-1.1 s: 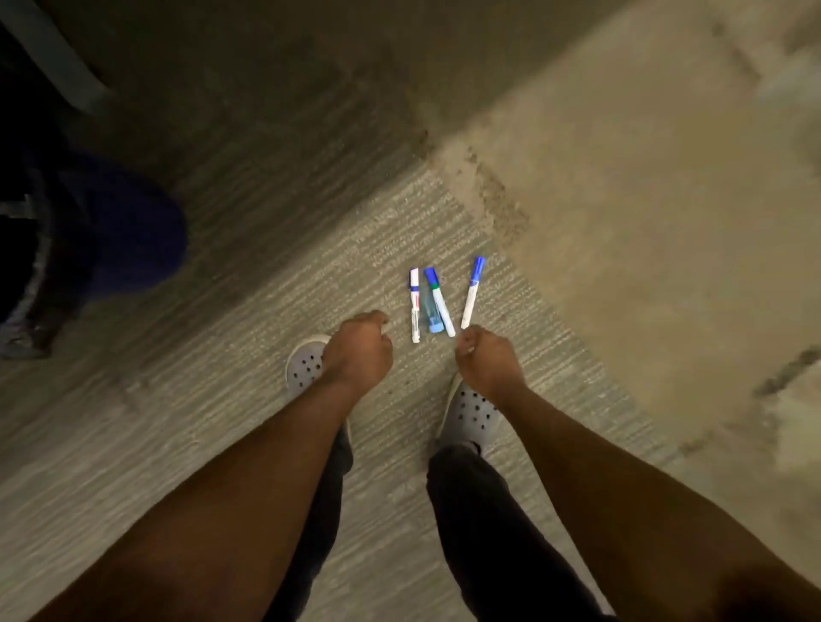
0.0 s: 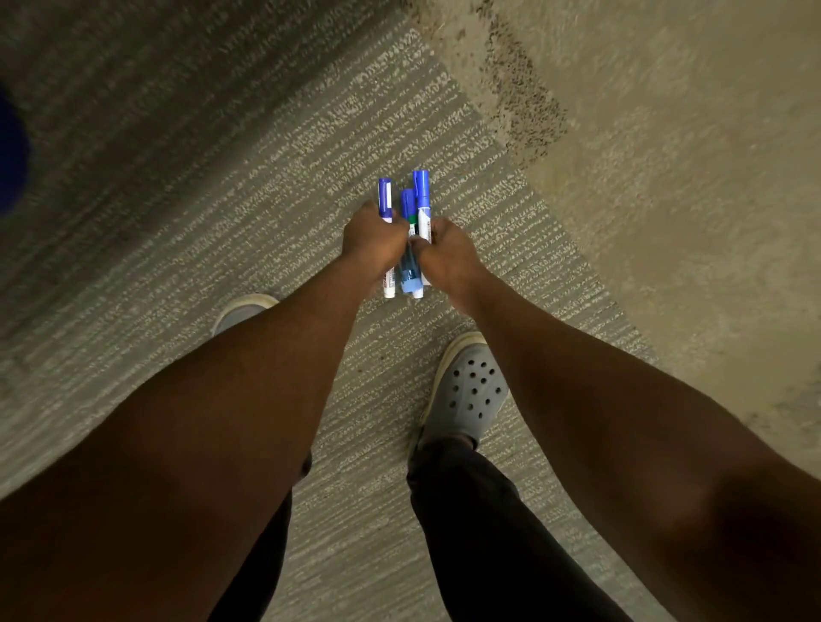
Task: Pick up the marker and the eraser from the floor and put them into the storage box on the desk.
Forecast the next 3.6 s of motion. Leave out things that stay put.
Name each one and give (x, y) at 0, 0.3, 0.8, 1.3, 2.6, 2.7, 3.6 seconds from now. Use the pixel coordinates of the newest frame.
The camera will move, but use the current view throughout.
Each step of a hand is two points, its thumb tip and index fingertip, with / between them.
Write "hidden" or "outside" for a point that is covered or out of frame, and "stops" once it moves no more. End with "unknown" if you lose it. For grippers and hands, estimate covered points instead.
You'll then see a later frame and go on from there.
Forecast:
bunch of blue and white markers: (405, 231) (399, 229) (318, 234) hidden hidden hidden hidden
light blue eraser: (409, 271) (402, 274) (384, 283) hidden hidden hidden hidden
left hand: (398, 221)/(398, 219) (428, 200)/(424, 210) (303, 189)/(313, 196) unknown
right hand: (413, 235)/(415, 234) (401, 218)/(399, 206) (373, 264)/(388, 270) unknown

